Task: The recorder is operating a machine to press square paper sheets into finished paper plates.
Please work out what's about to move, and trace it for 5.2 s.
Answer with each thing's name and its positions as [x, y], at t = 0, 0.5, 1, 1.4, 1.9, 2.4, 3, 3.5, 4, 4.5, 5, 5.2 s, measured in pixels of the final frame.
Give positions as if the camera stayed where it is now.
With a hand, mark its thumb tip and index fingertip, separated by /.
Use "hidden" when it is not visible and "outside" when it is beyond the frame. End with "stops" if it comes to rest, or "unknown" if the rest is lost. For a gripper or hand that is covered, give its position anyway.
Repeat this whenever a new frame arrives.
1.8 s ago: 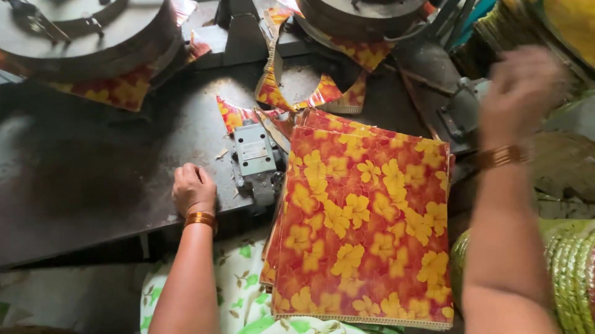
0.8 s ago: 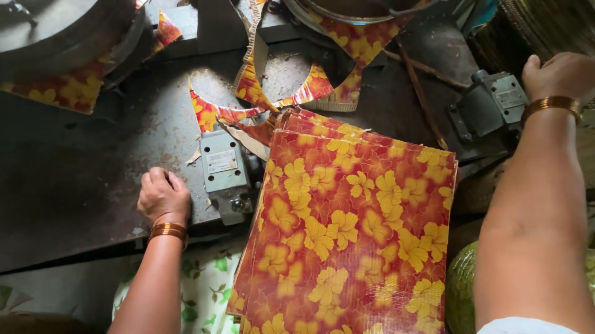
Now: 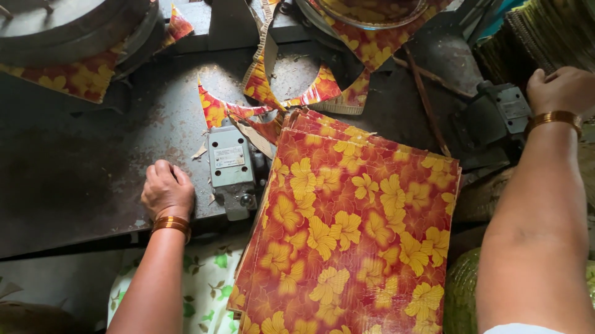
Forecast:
red floral paper plate: [374, 9] [374, 9] [374, 9] [374, 9] [374, 9] [374, 9] outside outside outside hidden hidden hidden
stack of red floral paper sheets: [349, 236] [349, 236] [349, 236] [349, 236] [349, 236] [349, 236] [349, 236] [349, 236] [349, 236] [349, 236] [327, 277] [314, 308]
floral paper offcut with round hole: [372, 46] [372, 46] [372, 46] [372, 46] [334, 43] [232, 150] [263, 163] stops
metal machine control lever: [556, 85] [559, 81] [566, 74] hidden hidden hidden hidden hidden hidden hidden hidden hidden
left hand: [178, 168]/[170, 169] [176, 168]/[167, 168] [176, 168]/[167, 169] [180, 166]/[172, 165] [177, 162]/[169, 160] [186, 156]/[178, 154] [184, 156]/[176, 155] [173, 154]/[171, 157] [205, 230]/[209, 224] [251, 289]/[238, 271] [254, 311]/[245, 292] [253, 318]/[245, 298]
right hand: [549, 67]/[553, 86] [553, 65]/[556, 92] [553, 62]/[563, 80] [495, 86]/[512, 79] [325, 97]/[346, 63] [260, 157]/[245, 144] [336, 39]/[336, 39] outside outside [503, 309]/[515, 288] [422, 260]/[438, 254] [429, 256]/[442, 255]

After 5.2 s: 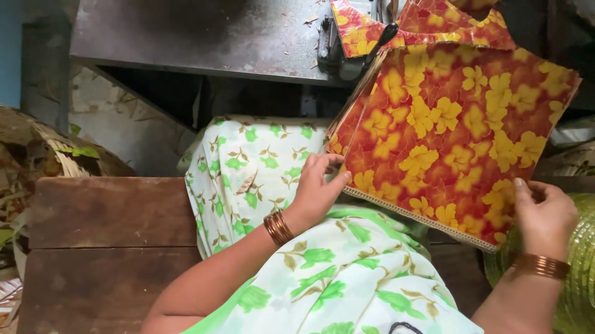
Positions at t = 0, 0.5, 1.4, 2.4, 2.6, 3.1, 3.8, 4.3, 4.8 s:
square red floral paper sheet: [451, 141] [522, 105] [553, 87] [568, 1] [573, 31] [535, 5] outside outside outside
square red floral paper sheet: hidden [485, 85] hidden [470, 12] [423, 23] [434, 16] outside outside outside
stack of red floral paper sheets: [444, 144] outside stops
left hand: [348, 176]/[342, 159] [431, 211]/[456, 152] [511, 169]/[549, 104] [513, 248]/[550, 102] [484, 224]/[486, 84] [509, 230]/[520, 98] [498, 200]/[470, 115] [480, 177]/[462, 106] [476, 169]/[483, 115]
right hand: [518, 185]/[530, 189] [520, 185]/[519, 181] [520, 173]/[544, 133] [517, 266]/[555, 161] [575, 284]/[586, 164] [516, 250]/[524, 156] [450, 217]/[510, 136] [439, 171]/[549, 106] [437, 166]/[515, 131]

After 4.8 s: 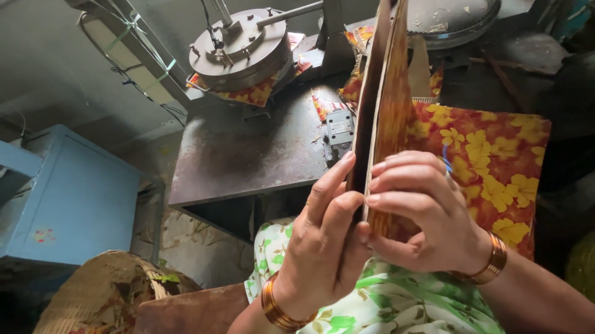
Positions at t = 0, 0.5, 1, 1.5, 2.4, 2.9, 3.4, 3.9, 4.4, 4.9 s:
square red floral paper sheet: [390, 111] [384, 120] [435, 174] [495, 203] [524, 167] [446, 101] [443, 55] [448, 27] [464, 26] [462, 26]
square red floral paper sheet: [375, 111] [353, 118] [370, 150] [400, 191] [467, 205] stops
left hand: [366, 227]/[360, 196] [358, 216]/[346, 195] [345, 235]/[351, 210] [350, 249]/[351, 234] [412, 244]/[408, 239] [452, 189]/[450, 182] [310, 166]/[300, 155] [331, 184]/[294, 155] stops
right hand: [360, 230]/[372, 202] [365, 216]/[372, 194] [365, 244]/[362, 226] [548, 192]/outside outside [486, 193]/[484, 183] [500, 117]/[494, 112] [496, 58]/[491, 55] [505, 43]/[499, 43] [520, 35]/[521, 36]

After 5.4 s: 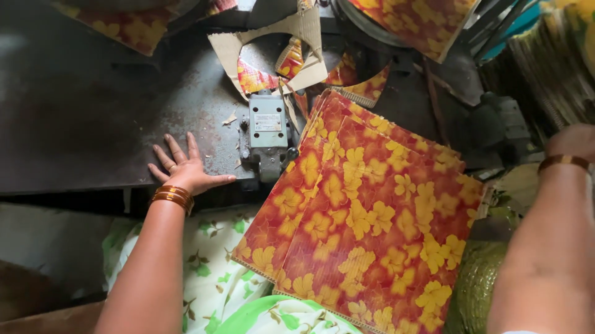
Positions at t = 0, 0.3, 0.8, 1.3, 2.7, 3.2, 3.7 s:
square red floral paper sheet: [418, 19] [418, 19] [418, 19] [420, 17] [417, 49] stops
metal machine control lever: hidden [557, 162] [556, 164] [565, 176] [546, 170] hidden hidden
left hand: [235, 181]/[187, 132] [233, 179]/[185, 131] [213, 153]/[179, 126] [434, 117]/[442, 61] [366, 238]/[377, 224] [202, 165]/[193, 155] [302, 130]/[252, 66]

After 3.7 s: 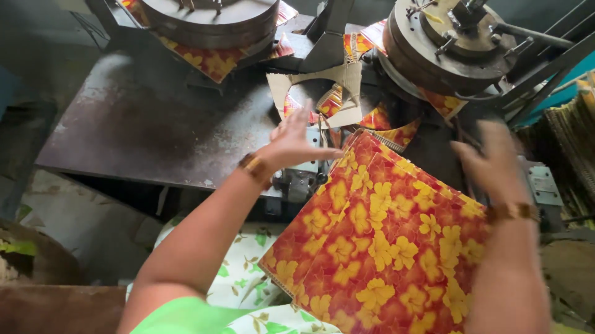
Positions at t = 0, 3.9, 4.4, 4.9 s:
left hand: [338, 157]/[304, 99] [44, 231]/[46, 215] outside [10, 167]/outside

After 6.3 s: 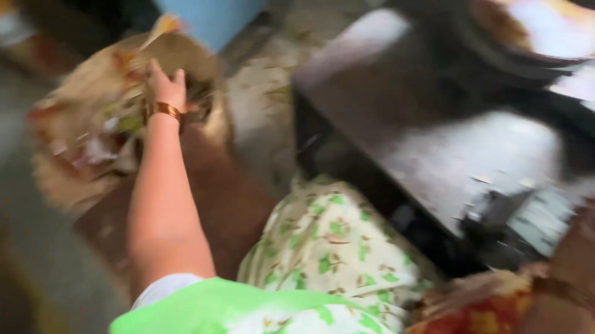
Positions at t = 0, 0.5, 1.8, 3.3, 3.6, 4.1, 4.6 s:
red floral paper plate: [535, 23] [537, 10] hidden hidden hidden hidden hidden
square red floral paper sheet: [497, 314] [497, 314] [497, 314] [491, 178] [452, 60] [494, 21] [486, 32]
machine lever with black knob: [575, 219] [580, 221] hidden hidden [516, 252] hidden hidden
left hand: [182, 71]/[151, 57] [514, 85]/[541, 40] [419, 312]/[443, 291] [358, 191]/[362, 186] [383, 92]/[382, 98] [478, 51]/[472, 51] [476, 57]/[474, 53]
right hand: [563, 190]/[545, 189] [581, 198]/[569, 201] outside outside [550, 269]/[561, 252] [478, 253]/[466, 243] [490, 255]/[478, 246]

